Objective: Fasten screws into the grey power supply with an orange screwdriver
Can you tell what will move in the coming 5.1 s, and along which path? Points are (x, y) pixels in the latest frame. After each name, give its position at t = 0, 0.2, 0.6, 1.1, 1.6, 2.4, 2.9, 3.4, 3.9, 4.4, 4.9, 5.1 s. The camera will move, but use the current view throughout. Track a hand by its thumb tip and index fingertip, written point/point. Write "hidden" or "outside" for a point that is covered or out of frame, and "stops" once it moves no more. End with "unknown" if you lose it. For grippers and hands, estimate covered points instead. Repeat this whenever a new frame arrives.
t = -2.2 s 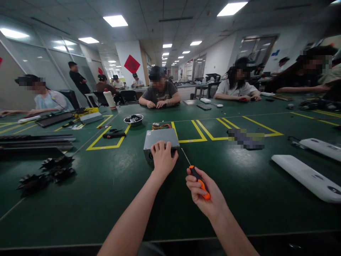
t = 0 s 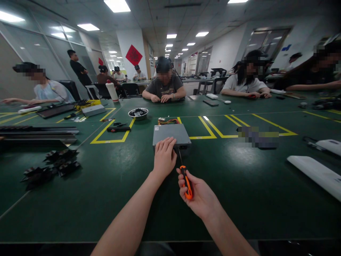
orange and black screwdriver: (185, 178) (189, 177) (185, 179) (186, 178) (185, 179) (190, 177) (188, 178) (195, 182) (218, 143) (218, 159) (210, 170) (209, 168)
left hand: (173, 151)/(178, 141) (174, 151)/(178, 141) (175, 150)/(178, 141) (176, 150)/(178, 141) (176, 149)/(178, 142) (177, 148)/(178, 141) (177, 148)/(178, 141) (177, 148)/(178, 141) (178, 150)/(180, 154) (177, 149)/(191, 154) (178, 154)/(181, 151) (176, 153)/(179, 140)
right hand: (186, 171)/(181, 170) (186, 172)/(187, 171) (185, 171)/(179, 170) (186, 171)/(182, 171) (185, 172)/(180, 170) (188, 171)/(187, 170) (187, 169)/(184, 169) (193, 171)/(188, 172) (217, 147)/(216, 141) (214, 168)/(213, 159) (209, 176)/(205, 178) (209, 174)/(205, 175)

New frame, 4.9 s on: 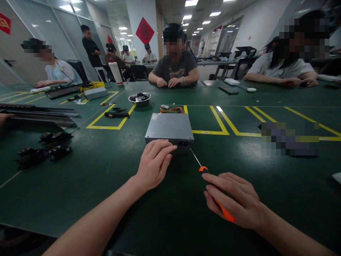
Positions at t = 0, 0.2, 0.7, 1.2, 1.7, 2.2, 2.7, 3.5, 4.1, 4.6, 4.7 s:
orange and black screwdriver: (212, 185) (211, 181) (197, 184) (199, 184) (197, 185) (196, 185) (195, 185) (195, 186) stops
left hand: (169, 155)/(176, 151) (169, 152)/(174, 136) (170, 154)/(176, 141) (174, 157)/(184, 146) stops
right hand: (209, 192)/(202, 196) (209, 188)/(202, 191) (198, 211)/(190, 192) (196, 212)/(196, 194) (196, 214)/(194, 200) (196, 212)/(195, 205) (193, 209)/(191, 200) (194, 199)/(187, 193) (200, 203)/(190, 193) (200, 210)/(189, 199) (202, 207)/(188, 197)

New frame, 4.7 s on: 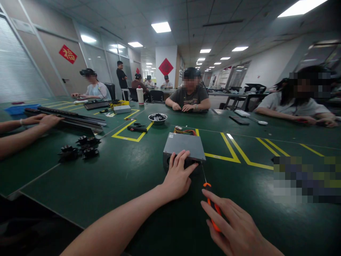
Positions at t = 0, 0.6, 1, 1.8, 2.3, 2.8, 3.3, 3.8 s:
right hand: (215, 219)/(203, 207) (216, 214)/(209, 207) (209, 219)/(199, 213) (213, 216)/(209, 211) (209, 215)/(202, 212) (212, 214)/(207, 210) (212, 215)/(202, 206) (220, 211)/(208, 201)

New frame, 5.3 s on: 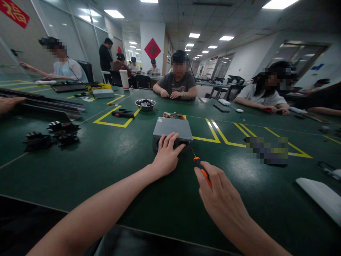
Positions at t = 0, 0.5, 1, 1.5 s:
right hand: (205, 180)/(195, 169) (200, 175)/(202, 167) (191, 178)/(195, 168) (206, 173)/(205, 167)

